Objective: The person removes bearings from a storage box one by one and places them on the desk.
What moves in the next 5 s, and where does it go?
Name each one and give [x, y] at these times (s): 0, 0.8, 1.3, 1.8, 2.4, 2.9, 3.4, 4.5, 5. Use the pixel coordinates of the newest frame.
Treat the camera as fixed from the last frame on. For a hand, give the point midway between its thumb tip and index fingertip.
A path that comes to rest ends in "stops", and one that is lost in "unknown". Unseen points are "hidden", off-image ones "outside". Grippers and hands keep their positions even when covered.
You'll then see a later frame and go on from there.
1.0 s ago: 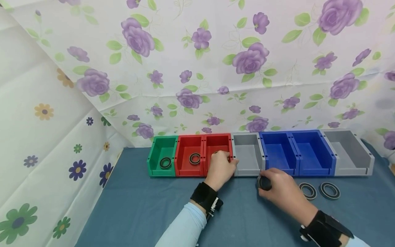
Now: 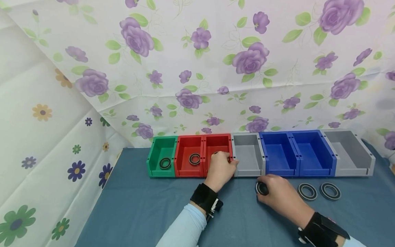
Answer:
left hand: [234, 160] [234, 160] [234, 161] [234, 160] [234, 160] [234, 160] [231, 159] [224, 150] [224, 155]
right hand: [253, 187] [254, 176] [256, 161] [256, 155] [258, 159] stops

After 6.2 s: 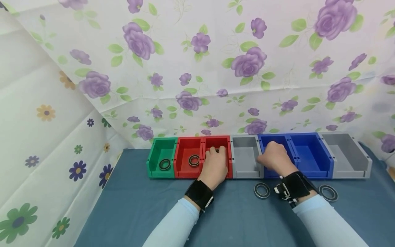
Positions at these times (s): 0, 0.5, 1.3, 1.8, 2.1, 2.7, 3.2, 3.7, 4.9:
black and silver ring bearing: [218, 151] [217, 154] [231, 180] [235, 184] [239, 187] [243, 190] stops
left hand: [222, 156] [225, 154] [234, 178] [237, 183] [240, 186] [242, 191] [241, 190] [242, 191] [199, 153]

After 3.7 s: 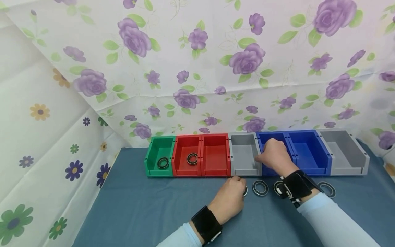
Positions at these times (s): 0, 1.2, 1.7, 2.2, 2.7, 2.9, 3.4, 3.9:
left hand: [240, 189] [198, 152] [194, 151] [195, 152] [195, 156] stops

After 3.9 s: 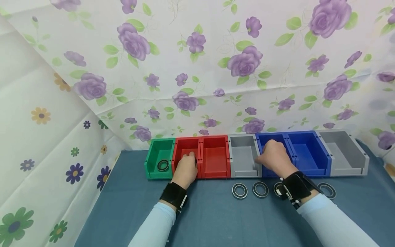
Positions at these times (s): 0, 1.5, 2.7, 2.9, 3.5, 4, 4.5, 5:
black and silver ring bearing: [194, 160] [194, 156] [213, 181] [215, 186] [218, 190] stops
left hand: [193, 160] [197, 151] [215, 179] [217, 183] [220, 189] stops

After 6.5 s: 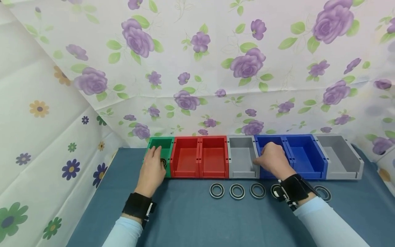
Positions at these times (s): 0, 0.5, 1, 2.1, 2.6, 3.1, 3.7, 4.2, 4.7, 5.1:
black and silver ring bearing: [162, 163] [162, 163] [163, 162] [164, 161] [163, 160] [160, 155] [166, 154] [176, 161] [184, 167] [189, 176]
left hand: [160, 153] [163, 155] [165, 157] [165, 159] [164, 156] [163, 152] [170, 150] [182, 158] [189, 166] [195, 176]

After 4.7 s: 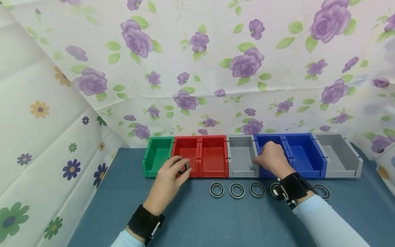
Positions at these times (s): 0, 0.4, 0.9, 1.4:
black and silver ring bearing: [183, 167] [188, 176] [194, 185] [196, 188]
left hand: [189, 165] [194, 175] [199, 183] [200, 187]

